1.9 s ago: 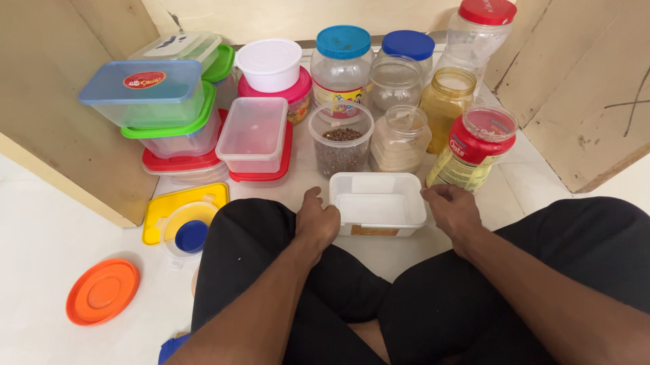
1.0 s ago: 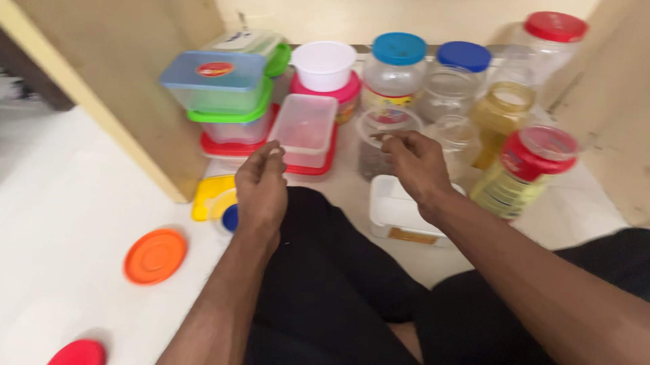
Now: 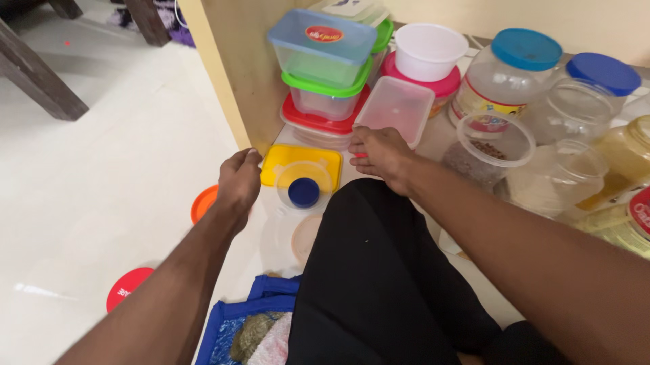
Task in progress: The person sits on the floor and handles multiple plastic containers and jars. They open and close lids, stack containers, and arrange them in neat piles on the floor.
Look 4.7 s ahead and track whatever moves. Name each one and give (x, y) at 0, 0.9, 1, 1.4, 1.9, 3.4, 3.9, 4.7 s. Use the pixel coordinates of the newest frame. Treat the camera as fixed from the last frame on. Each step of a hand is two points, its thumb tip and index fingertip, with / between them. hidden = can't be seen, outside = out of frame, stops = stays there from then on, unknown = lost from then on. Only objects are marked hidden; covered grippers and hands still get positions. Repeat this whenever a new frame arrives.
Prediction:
yellow rectangular lid: (301, 167) (303, 168) (303, 165) (301, 154) (303, 137) (555, 211) (569, 227) (524, 236)
left hand: (254, 153)/(256, 153) (259, 154)/(260, 166) (256, 151)/(260, 164) (248, 148)/(255, 158) (246, 143)/(253, 150) (477, 192)/(476, 182) (505, 200)/(494, 191) (466, 219)/(462, 208)
right hand: (356, 128)/(353, 144) (341, 140)/(346, 161) (340, 140)/(349, 161) (345, 134)/(341, 154) (364, 113)/(351, 130) (641, 215)/(626, 204) outside/(633, 240) (584, 254)/(582, 254)

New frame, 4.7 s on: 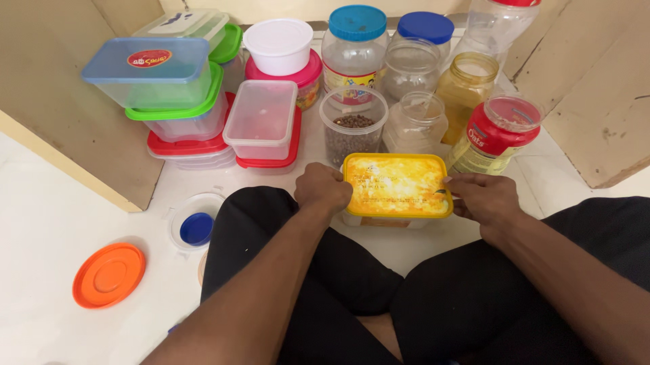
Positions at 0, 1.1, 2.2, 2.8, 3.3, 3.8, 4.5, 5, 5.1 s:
yellow rectangular lid: (397, 186) (396, 193) (396, 199) (393, 202) (389, 204) (390, 205) (384, 201) (392, 209) (392, 209)
white rectangular tub: (394, 208) (396, 214) (395, 217) (391, 217) (386, 222) (387, 221) (383, 212) (391, 222) (391, 222)
left hand: (344, 189)/(340, 179) (344, 197)/(343, 190) (338, 191)/(337, 193) (350, 183)/(332, 184) (349, 174)/(339, 183) (350, 173)/(344, 180) (346, 182)/(337, 183) (359, 184)/(353, 192) (359, 184)/(356, 192)
right hand: (446, 182)/(447, 182) (442, 189)/(445, 189) (443, 197)/(448, 194) (443, 185)/(443, 188) (434, 181)/(435, 191) (435, 184)/(435, 190) (429, 197)/(431, 211) (419, 195)/(420, 207) (419, 194)/(420, 206)

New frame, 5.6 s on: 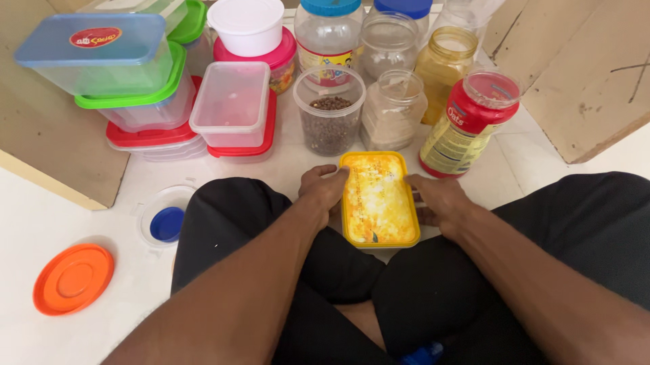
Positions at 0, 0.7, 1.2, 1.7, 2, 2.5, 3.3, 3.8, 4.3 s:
yellow rectangular lid: (378, 199) (375, 201) (372, 177) (370, 175) (372, 178) (384, 181) (391, 157) (371, 151) (376, 174)
white rectangular tub: (378, 209) (375, 211) (372, 194) (371, 192) (372, 194) (384, 192) (389, 170) (371, 162) (376, 186)
left hand: (345, 168)/(335, 171) (343, 163)/(337, 161) (325, 167)/(324, 181) (326, 165)/(322, 171) (326, 171)/(323, 175) (316, 130)/(317, 160) (303, 103)/(330, 133) (303, 119)/(303, 126) (312, 120)/(315, 131)
right hand: (405, 178)/(405, 189) (394, 165)/(397, 171) (412, 196)/(415, 195) (414, 159)/(413, 168) (412, 160)/(408, 171) (447, 132)/(418, 150) (484, 125)/(445, 150) (453, 152)/(424, 167) (426, 114)/(402, 135)

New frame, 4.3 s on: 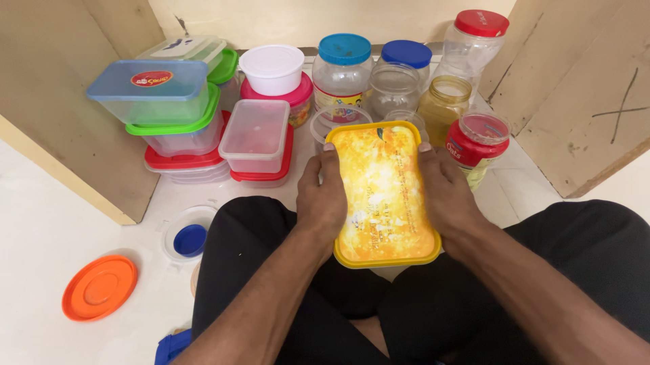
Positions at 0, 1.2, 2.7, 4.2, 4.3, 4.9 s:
yellow rectangular lid: (382, 193) (335, 123) (249, 102) stops
white rectangular tub: (382, 203) (332, 157) (252, 130) stops
left hand: (330, 146)/(330, 156) (293, 157)/(288, 157) (225, 128)/(219, 128) (203, 137)/(228, 155) (204, 139)/(225, 156) (178, 149)/(196, 158)
right hand: (423, 143)/(404, 160) (381, 133)/(370, 145) (268, 123)/(275, 118) (274, 178)/(271, 168) (276, 176)/(271, 168) (275, 148)/(274, 145)

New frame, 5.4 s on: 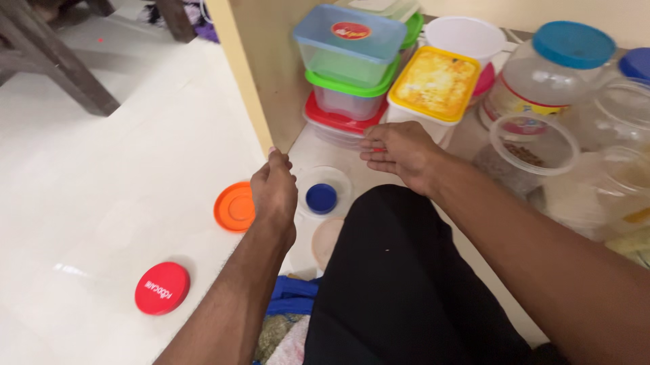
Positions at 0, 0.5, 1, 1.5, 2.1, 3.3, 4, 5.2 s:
clear round clip-on lid: (323, 193) (323, 193) (309, 188) (303, 161) (323, 154) (606, 179) (609, 181) (580, 210)
clear round container of brown grains: (523, 157) (523, 157) (523, 157) (523, 157) (523, 157) (512, 163) (509, 166) (537, 238)
left hand: (275, 151)/(290, 163) (265, 174)/(273, 191) (268, 174)/(276, 191) (259, 159)/(273, 169) (282, 161)/(277, 160) (506, 145)/(478, 151) (504, 155)/(476, 145) (531, 193)/(509, 188)
right hand: (369, 132)/(364, 136) (336, 157)/(341, 166) (335, 160)/(339, 168) (348, 132)/(343, 143) (372, 125)/(368, 129) outside/(648, 200) outside (616, 220)/(611, 219)

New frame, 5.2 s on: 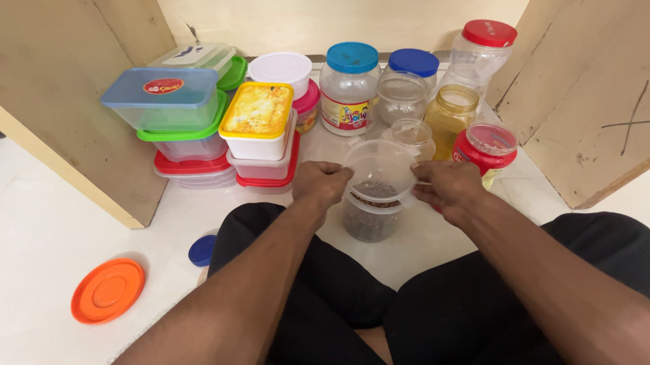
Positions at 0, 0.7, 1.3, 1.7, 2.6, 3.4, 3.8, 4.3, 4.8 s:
clear round clip-on lid: (381, 170) (379, 180) (387, 197) (401, 206) (396, 205) (386, 202) (380, 196) (387, 198) (378, 197)
clear round container of brown grains: (374, 203) (374, 203) (383, 216) (389, 226) (384, 222) (377, 221) (373, 215) (379, 217) (372, 216)
left hand: (351, 170)/(341, 172) (347, 180)/(344, 179) (355, 187)/(350, 186) (419, 217)/(396, 165) (406, 210)/(396, 168) (392, 213)/(379, 172) (383, 214)/(362, 175) (383, 208)/(366, 175) (351, 181)/(344, 187)
right hand: (414, 168)/(414, 168) (410, 175)/(413, 176) (423, 202)/(429, 198) (430, 178)/(430, 182) (427, 190)/(431, 199) (410, 183)/(415, 194) (416, 180)/(424, 195) (411, 211)/(413, 213) (408, 202)/(410, 209)

